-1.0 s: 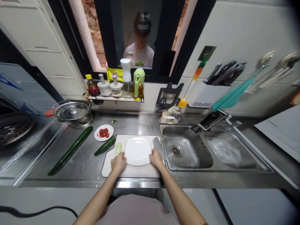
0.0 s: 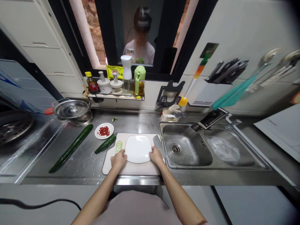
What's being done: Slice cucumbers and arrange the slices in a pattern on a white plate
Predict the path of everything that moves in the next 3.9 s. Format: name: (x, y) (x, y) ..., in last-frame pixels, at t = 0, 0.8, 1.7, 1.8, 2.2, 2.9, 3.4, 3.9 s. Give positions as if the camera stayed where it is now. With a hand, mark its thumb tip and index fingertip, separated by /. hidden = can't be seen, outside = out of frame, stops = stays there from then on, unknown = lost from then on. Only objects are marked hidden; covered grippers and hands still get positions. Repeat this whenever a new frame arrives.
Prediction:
thin cucumber slice: hidden (113, 162) (132, 153) (134, 153) (137, 153) (139, 144) (140, 135) (139, 131)
left hand: (125, 154)/(125, 151) (116, 162)/(112, 160) (130, 150)/(130, 149) (133, 149)/(133, 149) (135, 148)/(136, 148) (137, 141)/(138, 139) (138, 133)/(139, 141) (140, 132)/(138, 135)
right hand: (152, 152)/(151, 149) (151, 152)/(154, 146) (140, 147)/(138, 147) (137, 148)/(135, 149) (137, 148)/(137, 150) (140, 139)/(140, 141) (142, 131)/(142, 134) (141, 134)/(140, 134)

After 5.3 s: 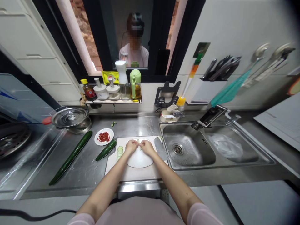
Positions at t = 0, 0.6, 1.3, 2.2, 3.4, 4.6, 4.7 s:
thin cucumber slice: hidden hidden hidden hidden (117, 167) (137, 144) (136, 143)
left hand: (140, 143)/(138, 145) (136, 143)/(136, 141) (137, 142)/(137, 142) (137, 142)/(137, 142) (117, 167)/(115, 166) (133, 140)/(136, 148) (134, 140)/(137, 147)
right hand: (141, 144)/(141, 146) (140, 143)/(140, 143) (141, 143)/(141, 143) (142, 144)/(142, 143) (147, 149)/(145, 149) (139, 143)/(137, 144) (139, 144)/(136, 144)

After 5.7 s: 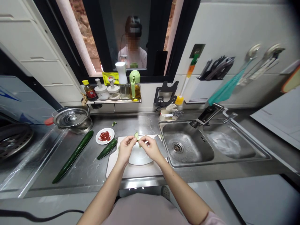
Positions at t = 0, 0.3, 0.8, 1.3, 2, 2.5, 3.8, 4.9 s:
left hand: (137, 138)/(136, 137) (137, 138)/(136, 137) (137, 140)/(133, 133) (137, 140)/(135, 135) (137, 142)/(137, 142) (136, 142)/(137, 142) (138, 140)/(138, 141) (130, 137)/(130, 138)
right hand: (140, 141)/(139, 143) (140, 141)/(140, 144) (139, 140)/(142, 142) (140, 140)/(142, 141) (141, 141)/(142, 141) (142, 140)/(142, 140) (145, 138)/(146, 139) (153, 145)/(152, 148)

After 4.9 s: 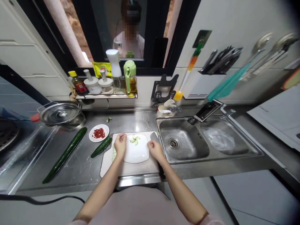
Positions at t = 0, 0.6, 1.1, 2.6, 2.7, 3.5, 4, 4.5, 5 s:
thin cucumber slice: hidden (114, 161) (112, 161) (134, 140) (134, 140) (136, 140) (142, 145) stops
left hand: (125, 135)/(125, 135) (112, 161)/(109, 159) (114, 159)/(113, 158) (134, 142)/(132, 134) (134, 142)/(131, 134) (136, 141)/(134, 133) (140, 146)/(142, 141) (142, 144)/(143, 140) (142, 144)/(144, 142)
right hand: (148, 143)/(148, 145) (147, 145)/(147, 147) (146, 147)/(145, 149) (137, 143)/(136, 144) (137, 143)/(136, 144) (139, 143)/(139, 146) (145, 148)/(145, 150) (146, 147)/(147, 145) (146, 149)/(145, 148)

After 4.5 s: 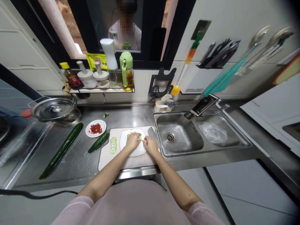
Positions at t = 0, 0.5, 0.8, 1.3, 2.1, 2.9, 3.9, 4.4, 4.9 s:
thin cucumber slice: hidden hidden hidden hidden hidden (112, 150) (125, 143) (126, 140) (126, 136)
right hand: (144, 141)/(144, 140) (144, 143)/(143, 143) (144, 144)/(143, 143) (143, 144)/(143, 143) (151, 140)/(148, 138) (148, 140)/(146, 139) (126, 139)/(125, 139) (129, 138)/(128, 139) (130, 140)/(127, 139)

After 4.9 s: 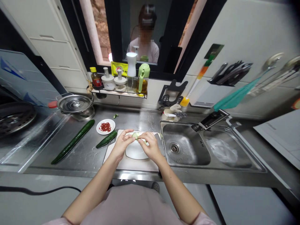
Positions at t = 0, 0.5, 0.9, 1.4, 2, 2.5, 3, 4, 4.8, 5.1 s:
thin cucumber slice: (136, 136) (135, 135) (138, 137) (145, 141) (147, 143) (146, 144) stops
left hand: (136, 138)/(133, 131) (137, 137)/(134, 128) (139, 138)/(137, 131) (143, 142)/(142, 139) (144, 145)/(145, 144) (144, 145)/(145, 145) (145, 143)/(145, 144) (141, 138)/(141, 137) (115, 147)/(114, 145) (120, 148)/(116, 147)
right hand: (139, 140)/(136, 139) (139, 139)/(139, 141) (141, 138)/(142, 140) (146, 140)/(147, 141) (149, 143)/(148, 143) (151, 142)/(152, 142) (152, 144)/(152, 144) (155, 144)/(155, 144) (165, 143)/(163, 143) (162, 145)/(161, 145)

